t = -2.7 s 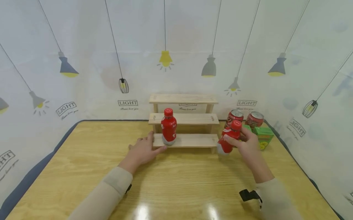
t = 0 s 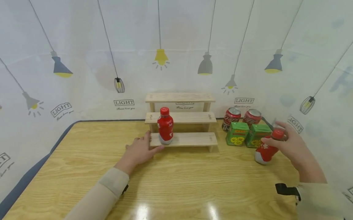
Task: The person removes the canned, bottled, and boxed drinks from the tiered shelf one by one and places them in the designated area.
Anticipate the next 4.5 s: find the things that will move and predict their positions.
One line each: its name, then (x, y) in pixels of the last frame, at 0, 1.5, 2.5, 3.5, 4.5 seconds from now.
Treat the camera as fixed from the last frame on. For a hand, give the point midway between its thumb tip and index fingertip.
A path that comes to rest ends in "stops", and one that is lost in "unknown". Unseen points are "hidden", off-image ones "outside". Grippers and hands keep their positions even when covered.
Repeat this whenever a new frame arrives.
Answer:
red and white drink bottle: (165, 126) (166, 126) (180, 126) (209, 127) (242, 139)
right hand: (265, 127) (164, 117) (179, 118) (207, 118) (240, 128)

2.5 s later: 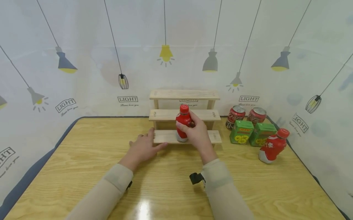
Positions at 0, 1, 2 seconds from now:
red and white drink bottle: (184, 123) (213, 125) (246, 138)
right hand: (183, 116) (212, 116) (245, 126)

